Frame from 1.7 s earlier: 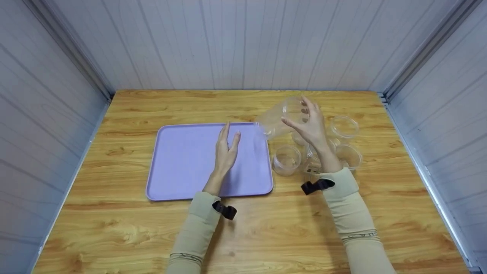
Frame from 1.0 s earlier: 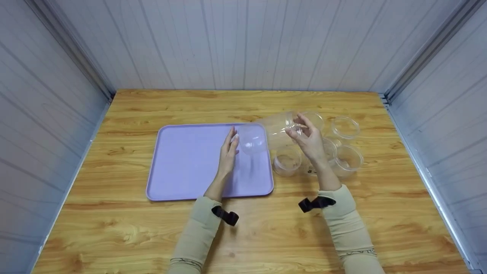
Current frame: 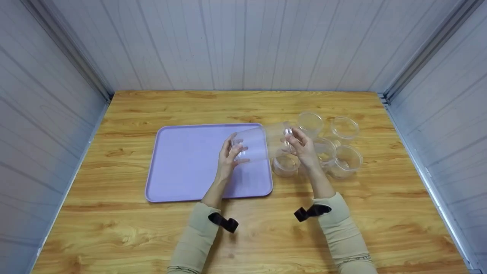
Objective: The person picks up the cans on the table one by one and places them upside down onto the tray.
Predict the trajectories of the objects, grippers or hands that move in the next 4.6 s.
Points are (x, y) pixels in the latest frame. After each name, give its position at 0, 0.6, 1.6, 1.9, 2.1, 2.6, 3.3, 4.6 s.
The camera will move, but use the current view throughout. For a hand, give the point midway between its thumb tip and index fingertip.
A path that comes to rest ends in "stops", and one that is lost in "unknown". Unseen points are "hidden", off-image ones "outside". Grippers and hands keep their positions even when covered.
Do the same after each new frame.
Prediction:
tall clear plastic can: (261, 142) (257, 143) (237, 142) (228, 140) (223, 139) (210, 140) (191, 136) (169, 131)
left hand: (235, 138) (230, 138) (209, 131) (206, 128) (204, 126) (195, 122) (181, 118) (164, 113)
right hand: (286, 130) (283, 130) (274, 145) (273, 151) (273, 154) (274, 156) (274, 156) (276, 149)

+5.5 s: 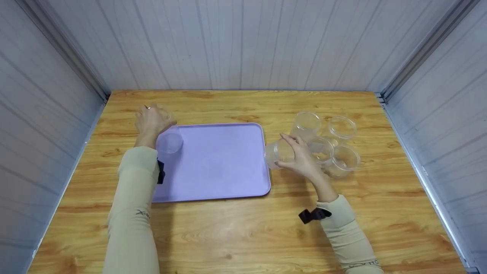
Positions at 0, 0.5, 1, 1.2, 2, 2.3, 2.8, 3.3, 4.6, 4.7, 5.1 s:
short clear plastic can: (279, 155) (277, 151) (279, 149) (279, 147) (279, 139) (276, 138) (272, 140) (270, 143) (260, 154) stops
left hand: (161, 110) (164, 110) (170, 100) (176, 96) (193, 96) (199, 101) (211, 113) (227, 123) (250, 145) stops
right hand: (275, 147) (275, 143) (278, 141) (279, 140) (283, 132) (281, 130) (277, 130) (276, 133) (266, 143) stops

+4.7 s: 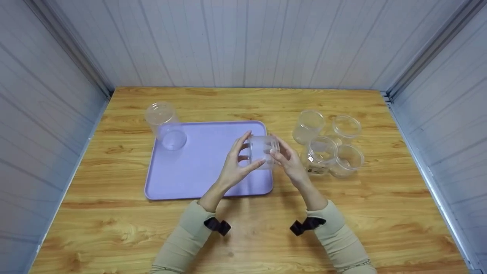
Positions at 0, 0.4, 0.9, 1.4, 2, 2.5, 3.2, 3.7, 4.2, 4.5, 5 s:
short clear plastic can: (263, 152) (262, 151) (248, 147) (232, 146) (217, 145) (211, 142) (209, 140) (211, 137) stops
left hand: (254, 144) (253, 144) (244, 139) (230, 138) (219, 135) (214, 132) (213, 128) (216, 126) stops
right hand: (270, 141) (270, 142) (275, 146) (282, 148) (298, 145) (308, 143) stops

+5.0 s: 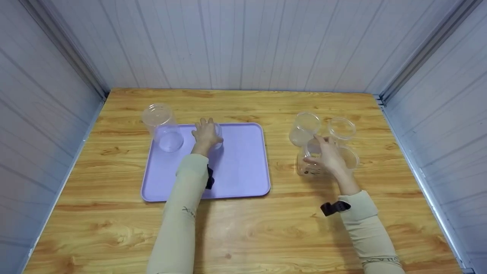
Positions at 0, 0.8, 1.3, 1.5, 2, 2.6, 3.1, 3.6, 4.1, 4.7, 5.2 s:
square clear can with label: (314, 157) (306, 155) (301, 150) (300, 147) (291, 142) (282, 141) (277, 143) (274, 145) (273, 147) (273, 146) (262, 139)
left hand: (215, 128) (216, 121) (221, 115) (223, 114) (229, 111) (238, 117) (247, 127) (253, 135) (254, 136) (255, 135) (248, 129)
right hand: (307, 146) (302, 143) (302, 138) (303, 136) (303, 131) (298, 130) (294, 132) (291, 135) stops

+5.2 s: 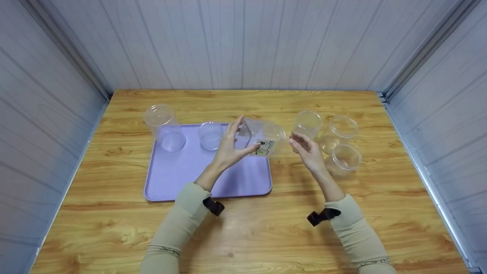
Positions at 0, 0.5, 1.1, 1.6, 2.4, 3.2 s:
square clear can with label: (263, 138) (254, 136) (248, 137) (247, 136) (246, 132) (247, 131)
left hand: (249, 128) (246, 127) (247, 129) (252, 128) (253, 122) (255, 121)
right hand: (289, 135) (295, 143) (312, 145) (327, 146) (340, 145) (339, 147)

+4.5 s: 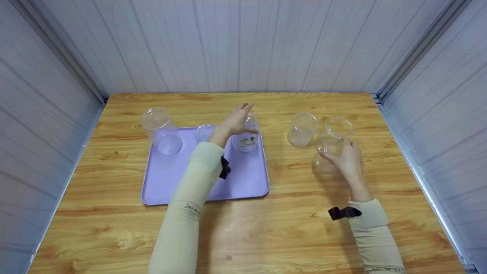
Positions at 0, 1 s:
wide round clear plastic can: (332, 157) (312, 138)
right hand: (330, 144) (318, 130)

